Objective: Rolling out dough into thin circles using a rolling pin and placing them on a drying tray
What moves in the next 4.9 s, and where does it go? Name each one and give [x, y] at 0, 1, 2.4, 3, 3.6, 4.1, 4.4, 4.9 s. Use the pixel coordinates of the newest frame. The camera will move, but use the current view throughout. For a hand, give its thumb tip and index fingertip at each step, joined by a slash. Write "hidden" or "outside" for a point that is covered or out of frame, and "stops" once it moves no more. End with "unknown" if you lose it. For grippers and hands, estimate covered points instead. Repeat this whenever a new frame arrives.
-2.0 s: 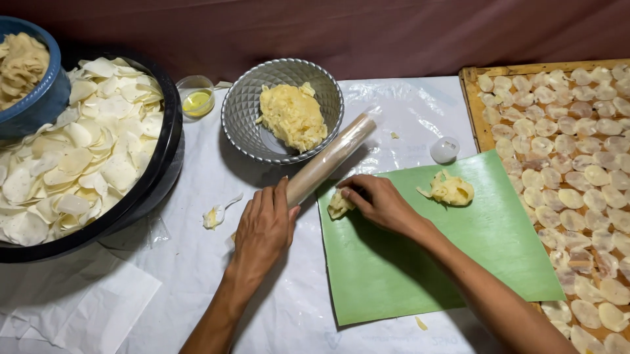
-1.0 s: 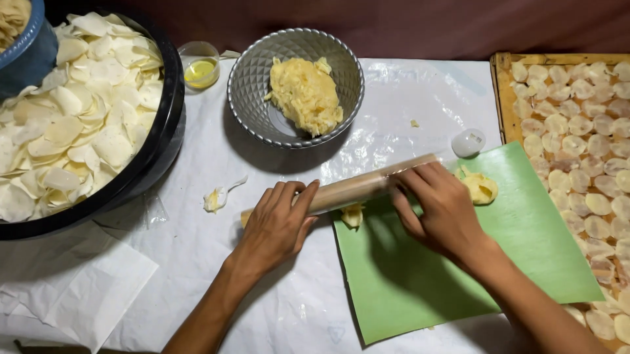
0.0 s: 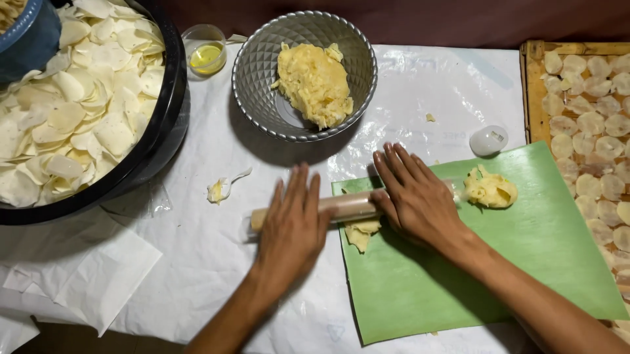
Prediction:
plastic-wrapped wooden rolling pin: [352, 206] [352, 217] [348, 209] [361, 244] [362, 235] [362, 225] [364, 237] [374, 280]
left hand: [333, 205]/[316, 173] [335, 221]/[310, 189] [324, 190]/[293, 167] [332, 216]/[303, 189] [334, 212]/[306, 186] [328, 200]/[299, 174] [334, 215]/[307, 186] [351, 307]/[331, 270]
right hand: [375, 193]/[380, 153] [381, 207]/[394, 158] [374, 176]/[379, 140] [382, 212]/[384, 188] [380, 208]/[388, 168] [377, 193]/[387, 157] [383, 217]/[391, 171] [411, 305]/[410, 260]

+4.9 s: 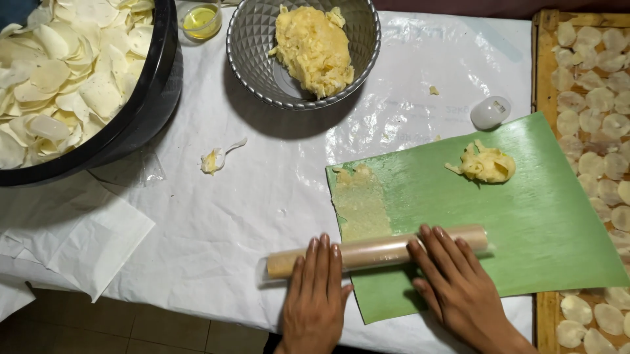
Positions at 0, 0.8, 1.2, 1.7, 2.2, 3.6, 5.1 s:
plastic-wrapped wooden rolling pin: [377, 253] [378, 229] [365, 180] [370, 187] [364, 167] [326, 198] [385, 169]
left hand: [353, 279]/[334, 241] [356, 232]/[325, 191] [344, 188]/[324, 161] [343, 200]/[324, 172] [337, 165]/[316, 138] [318, 226]/[300, 196] [365, 186]/[363, 154]
right hand: [413, 278]/[415, 233] [405, 230]/[412, 183] [383, 126]/[393, 100] [371, 163]/[380, 127] [368, 123]/[383, 97] [483, 196]/[493, 153] [445, 138]/[448, 117]

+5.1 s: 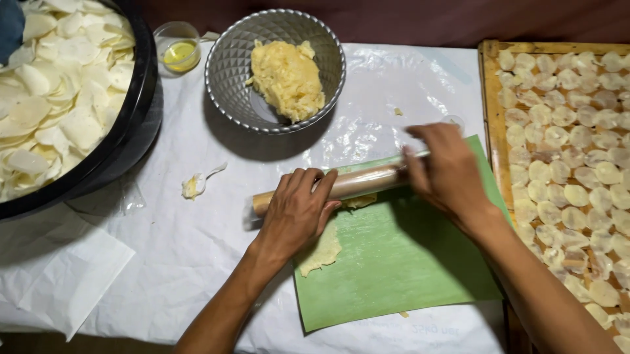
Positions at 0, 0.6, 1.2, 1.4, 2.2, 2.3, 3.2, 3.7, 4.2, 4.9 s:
plastic-wrapped wooden rolling pin: [354, 184] [353, 195] [358, 208] [359, 200] [382, 166] [389, 158] [356, 161] [395, 181] [401, 189] [397, 187]
green leaf-like sheet: [399, 236] [399, 236] [410, 237] [419, 246] [444, 220] stops
small piece of yellow dough: [321, 248] [321, 248] [325, 244] [328, 241] [477, 159] stops
larger piece of yellow dough: [358, 200] [358, 200] [358, 205] [367, 218] [445, 212] [445, 212] [395, 191] [404, 205] stops
left hand: [337, 201]/[334, 171] [346, 208]/[326, 170] [328, 226]/[327, 190] [326, 222]/[322, 185] [345, 187]/[343, 151] [350, 181]/[347, 145] [321, 193]/[315, 157] [366, 176]/[378, 156] [375, 195]/[373, 157] [377, 191]/[373, 154]
right hand: [405, 153]/[406, 134] [372, 173]/[380, 142] [481, 174]/[498, 160] [499, 200]/[502, 202] [479, 306]/[489, 280] [464, 290]/[477, 265] [404, 228]/[397, 200] [431, 181]/[437, 163] [428, 195]/[445, 161] [419, 199]/[436, 163]

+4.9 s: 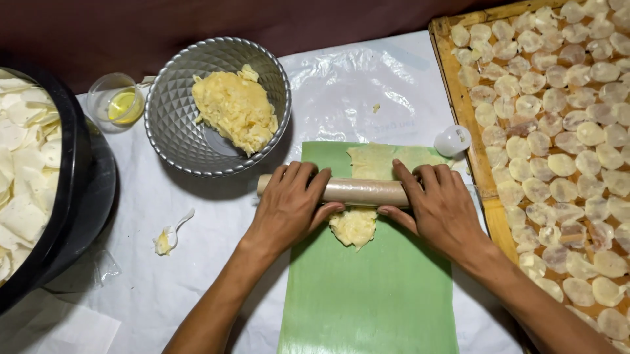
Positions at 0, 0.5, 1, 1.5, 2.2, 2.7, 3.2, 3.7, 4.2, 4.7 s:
plastic-wrapped wooden rolling pin: [362, 192] [365, 166] [361, 199] [355, 212] [362, 171] [354, 207] [357, 216] [363, 221] [366, 251] [364, 239]
small piece of yellow dough: [392, 162] [392, 162] [392, 162] [392, 162] [392, 162] [392, 162] [392, 162] [392, 162] [392, 162] [379, 157]
left hand: [342, 202]/[330, 165] [342, 163]/[325, 136] [315, 203]/[326, 179] [323, 201]/[310, 173] [331, 148]/[314, 122] [327, 219]/[317, 186] [324, 209]/[310, 176] [324, 205]/[310, 172] [321, 274]/[314, 234] [312, 256]/[307, 220]
right hand: [388, 199]/[397, 159] [389, 149]/[402, 125] [397, 212]/[386, 178] [387, 202]/[390, 168] [392, 141]/[395, 113] [384, 224]/[383, 183] [382, 216]/[392, 173] [396, 204]/[402, 172] [391, 297]/[400, 238] [456, 349]/[430, 327]

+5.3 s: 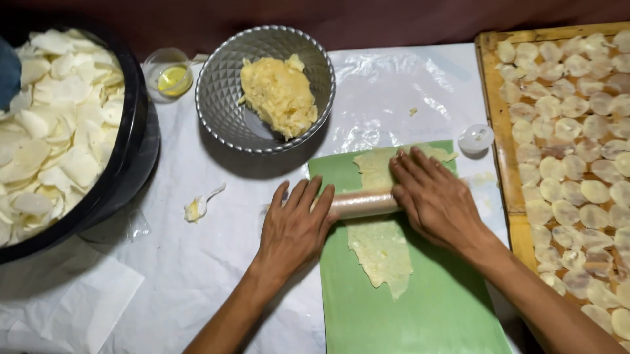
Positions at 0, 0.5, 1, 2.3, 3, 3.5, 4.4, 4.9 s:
plastic-wrapped wooden rolling pin: [367, 204] [365, 216] [356, 165] [369, 215] [378, 233] [371, 204] [388, 243] [380, 227]
left hand: [335, 210]/[332, 186] [333, 230]/[326, 195] [330, 183]/[316, 162] [345, 247]/[332, 207] [351, 237]/[331, 203] [339, 183]/[311, 156] [352, 210]/[325, 180] [354, 206]/[323, 171]
right hand: [393, 186]/[390, 161] [389, 215]/[391, 168] [380, 143]/[375, 114] [399, 223]/[397, 184] [398, 215]/[397, 175] [379, 162]/[383, 129] [396, 205]/[399, 164] [391, 196]/[394, 157]

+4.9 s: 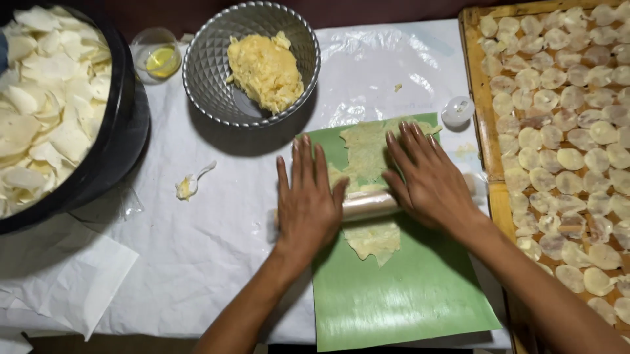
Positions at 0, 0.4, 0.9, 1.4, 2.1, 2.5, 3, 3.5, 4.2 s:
plastic-wrapped wooden rolling pin: [374, 204] [377, 204] [374, 195] [377, 225] [390, 281] [338, 192] [365, 152] [365, 163] [368, 152]
left hand: [349, 182]/[319, 149] [356, 225]/[330, 189] [349, 206]/[325, 169] [334, 207]/[315, 174] [341, 287]/[347, 258] [310, 216]/[303, 183] [336, 168]/[333, 141] [341, 169]/[330, 136] [352, 149]/[334, 113]
right hand: [385, 174]/[389, 135] [387, 205]/[390, 165] [378, 201]/[386, 153] [390, 207]/[401, 162] [440, 335]/[419, 309] [426, 338]/[406, 312] [388, 144]/[391, 114] [375, 158]/[378, 122] [376, 133]/[384, 99]

